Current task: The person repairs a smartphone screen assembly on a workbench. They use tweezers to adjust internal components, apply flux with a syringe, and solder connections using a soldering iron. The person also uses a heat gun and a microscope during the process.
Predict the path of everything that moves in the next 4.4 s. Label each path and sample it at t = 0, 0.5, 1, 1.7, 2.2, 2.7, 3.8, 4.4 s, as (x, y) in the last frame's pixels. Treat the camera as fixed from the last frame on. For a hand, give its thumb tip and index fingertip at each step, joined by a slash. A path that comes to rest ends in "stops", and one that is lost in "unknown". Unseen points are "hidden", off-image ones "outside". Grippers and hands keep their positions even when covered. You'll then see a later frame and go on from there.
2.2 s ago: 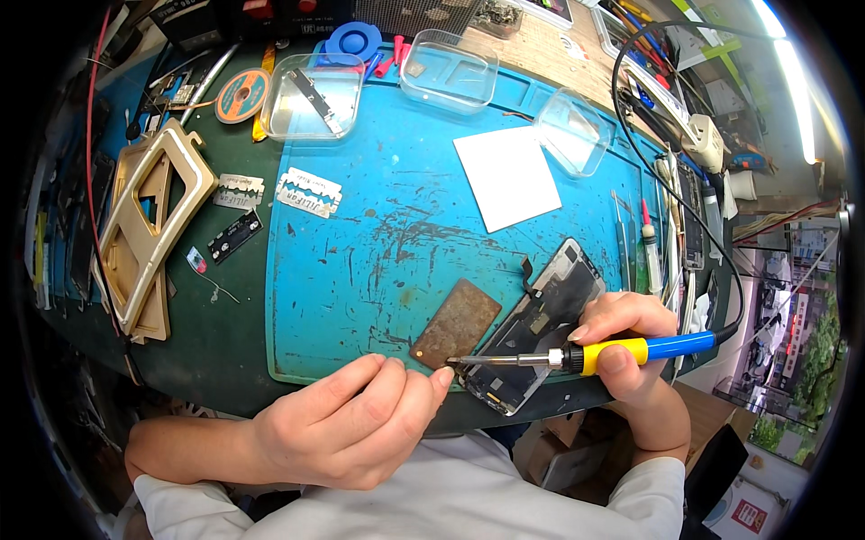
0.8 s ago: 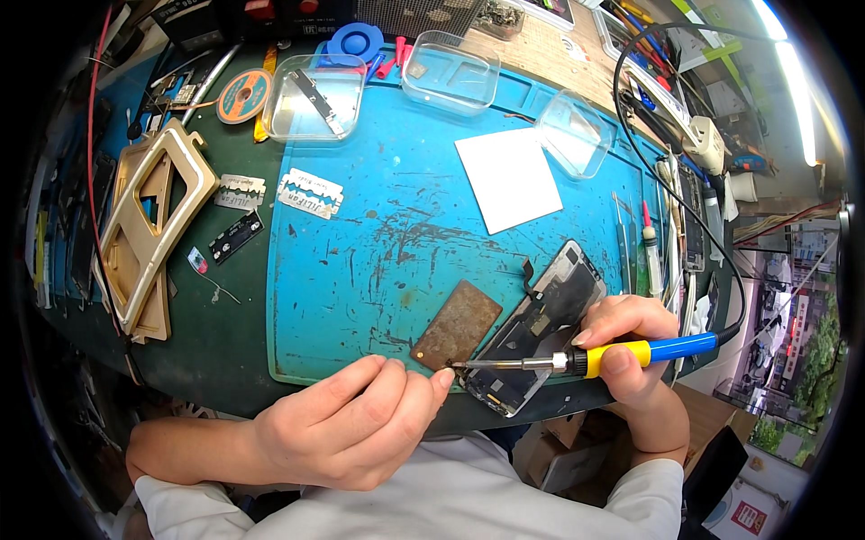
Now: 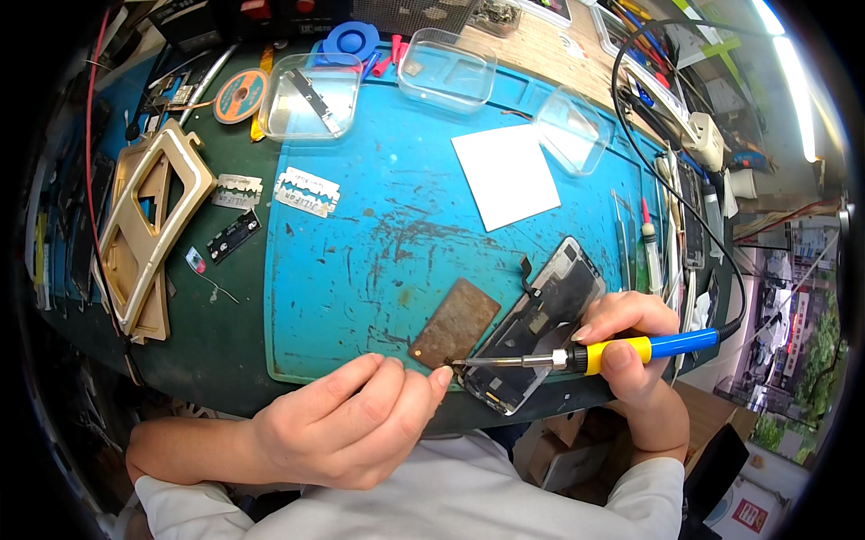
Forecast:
blue and yellow soldering iron: (592, 356) (604, 348) (618, 343) (632, 348) (632, 348) (638, 334) hidden hidden
left hand: (412, 382)/(429, 375) (404, 380)/(427, 372) (403, 373)/(423, 366) (403, 383)/(430, 375) (406, 385)/(426, 367) (409, 387)/(424, 365) (417, 393)/(440, 369) (385, 443)/(427, 447)
right hand: (601, 353)/(584, 336) (632, 345)/(601, 323) (670, 340)/(633, 310) (648, 344)/(630, 315) (640, 341)/(621, 314) (656, 365)/(651, 304) unknown

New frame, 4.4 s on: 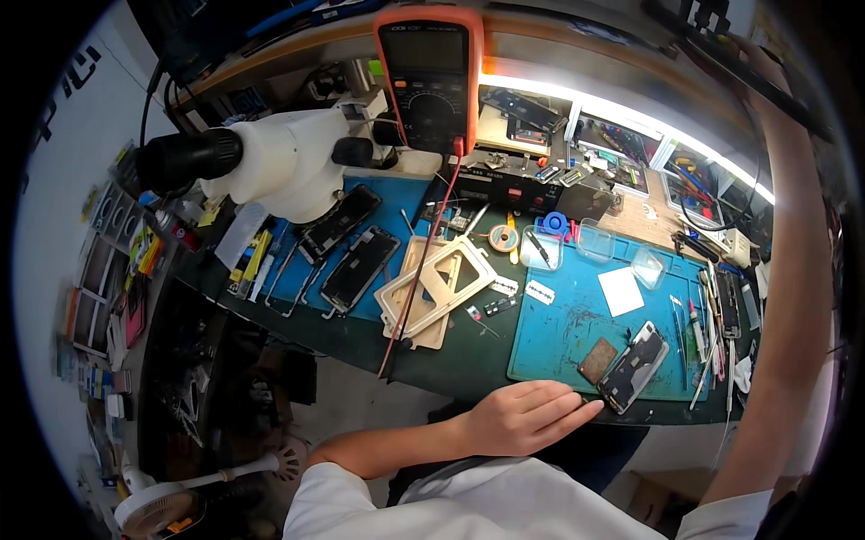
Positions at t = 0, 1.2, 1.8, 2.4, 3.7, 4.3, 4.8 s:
black phone panel: (359, 270) (358, 231) (363, 206) (252, 190) (247, 182) stops
black phone panel: (339, 223) (339, 223) (361, 196) (249, 186) stops
thin silver phone frame: (334, 286) (334, 286) (334, 286) (334, 286) (323, 284) (297, 285) (242, 191)
left hand: (562, 414)/(591, 398) (353, 261)/(328, 214) (358, 240)/(352, 200) (260, 209)/(239, 175) (308, 272)/(303, 264) (285, 297)/(275, 292) (224, 202)/(218, 204)
right hand: (738, 57)/(741, 61) (735, 379)/(733, 357) (736, 399)/(737, 377) (715, 398)/(718, 370) (675, 413)/(678, 395) (678, 407)/(680, 389) (675, 401)/(680, 385)

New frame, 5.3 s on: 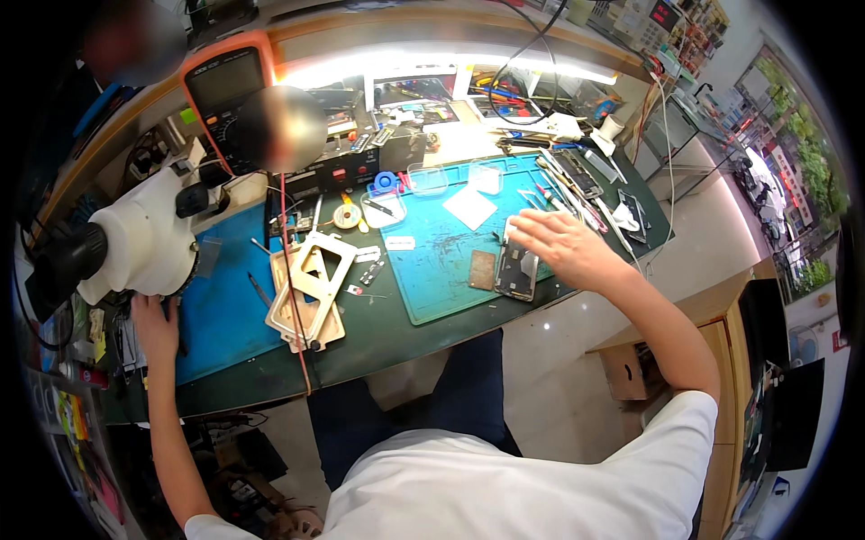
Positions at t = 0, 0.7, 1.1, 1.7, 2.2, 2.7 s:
phone screen assembly with flex cables: (518, 263) (509, 262) (511, 258) (473, 312) (241, 325) (235, 330)
brown rectangular metal plate: (482, 270) (482, 270) (475, 270) (273, 335) (218, 298) (218, 298)
left hand: (164, 303)/(153, 290) (383, 318)/(393, 282) (472, 294)/(470, 249) (279, 324)/(274, 305) (198, 305)/(193, 291) (231, 362)/(205, 328)
right hand: (548, 250)/(512, 230) (517, 267)/(525, 219) (521, 257)/(528, 213) (497, 286)/(475, 223) (249, 320)/(267, 281) (258, 342)/(251, 280)

